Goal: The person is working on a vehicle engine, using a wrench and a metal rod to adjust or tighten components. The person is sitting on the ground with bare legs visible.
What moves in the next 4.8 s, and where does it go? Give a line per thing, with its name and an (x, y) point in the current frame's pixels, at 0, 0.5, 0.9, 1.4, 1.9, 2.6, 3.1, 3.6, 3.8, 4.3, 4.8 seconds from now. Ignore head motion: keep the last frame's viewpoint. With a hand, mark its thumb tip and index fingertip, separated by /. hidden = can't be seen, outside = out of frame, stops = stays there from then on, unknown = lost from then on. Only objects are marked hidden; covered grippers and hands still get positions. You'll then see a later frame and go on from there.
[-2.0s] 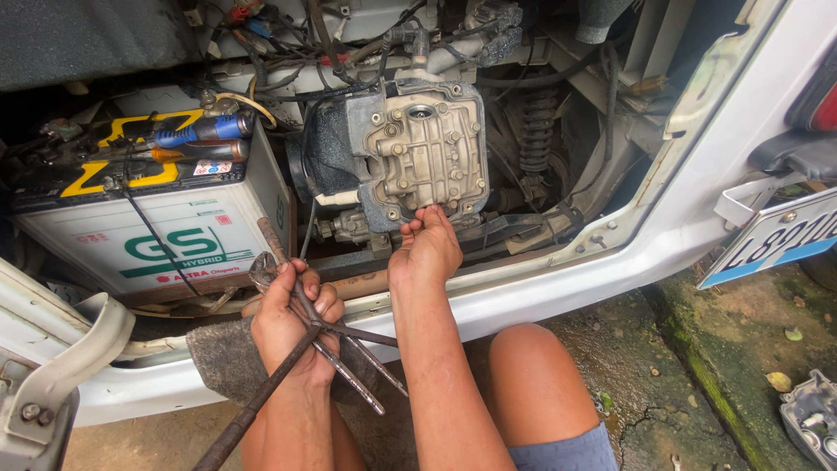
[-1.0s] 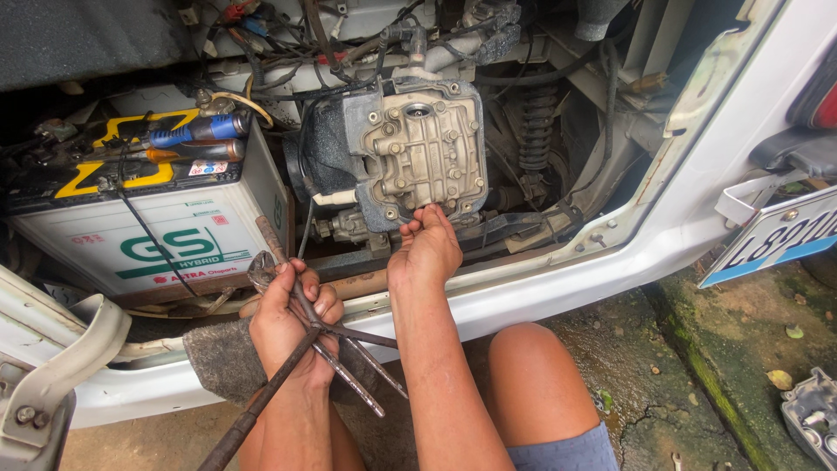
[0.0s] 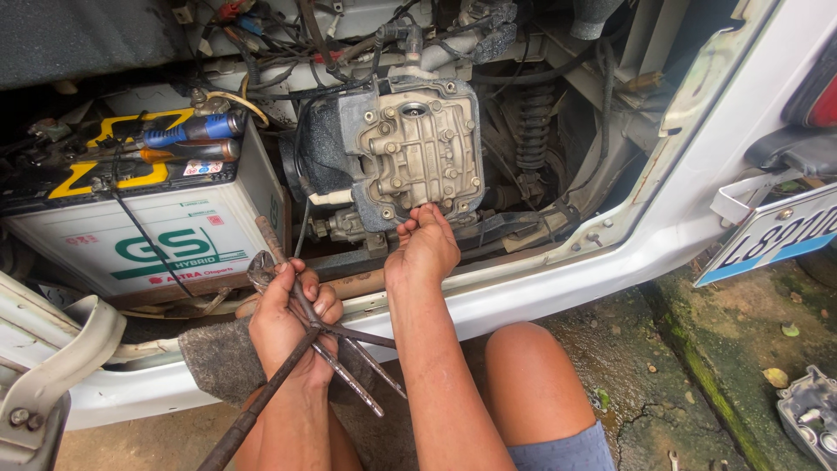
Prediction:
rusty Y-shaped socket wrench: (316, 327) (316, 328) (318, 328) (319, 328) (321, 328) (323, 328) (346, 331) stops
metal pliers: (314, 340) (314, 341) (315, 341) (316, 341) (318, 341) (320, 341) (344, 347) stops
left hand: (283, 268)/(297, 270) (284, 267)/(296, 268) (285, 268)/(298, 269) (286, 267)/(301, 269) (287, 266)/(302, 268) (291, 268)/(306, 271) (323, 263)/(336, 265) stops
right hand: (423, 206)/(427, 202) (423, 207)/(426, 201) (424, 206)/(426, 202) (425, 206)/(427, 201) (424, 206)/(426, 202) (425, 208)/(425, 203) (403, 83)/(407, 80) (404, 110)/(396, 100) stops

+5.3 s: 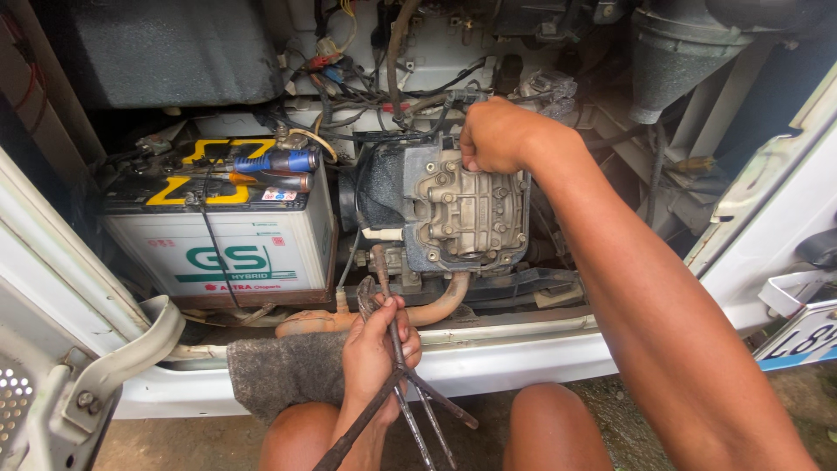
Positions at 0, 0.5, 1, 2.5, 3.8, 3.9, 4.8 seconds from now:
rusty Y-shaped socket wrench: (400, 369) (406, 370) (410, 374) (513, 366) (510, 348) stops
metal pliers: (398, 381) (403, 384) (407, 385) (463, 394) (405, 414) stops
left hand: (389, 300)/(398, 304) (395, 301)/(405, 305) (400, 302)/(409, 306) (482, 333)/(494, 322) (391, 405)/(432, 405) (391, 404)/(432, 405) (404, 394)/(436, 398)
right hand: (473, 169)/(468, 164) (477, 167)/(470, 162) (476, 168)/(470, 164) (506, 382)/(509, 327) (500, 362)/(503, 312) (500, 361)/(501, 312) (493, 360)/(497, 317)

